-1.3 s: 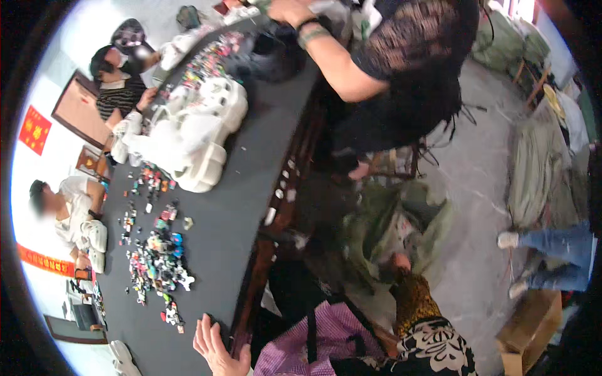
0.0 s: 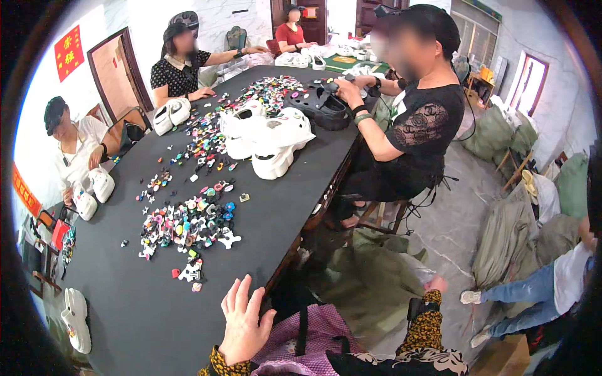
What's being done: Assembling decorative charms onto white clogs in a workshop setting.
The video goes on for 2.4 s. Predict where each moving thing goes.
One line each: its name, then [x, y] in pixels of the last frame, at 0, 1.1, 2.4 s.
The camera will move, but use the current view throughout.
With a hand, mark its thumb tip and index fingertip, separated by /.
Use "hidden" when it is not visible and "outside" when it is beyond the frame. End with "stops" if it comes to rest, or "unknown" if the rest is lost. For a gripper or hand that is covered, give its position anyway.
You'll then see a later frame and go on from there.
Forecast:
light blue clogs in clear plastic bag: hidden [413, 241] [160, 298]
left hand: [271, 315]/[262, 290] [327, 257]/[362, 261] [113, 294]/[118, 286]
right hand: [438, 276]/[436, 276] [525, 212]/[519, 194] outside/[178, 373]

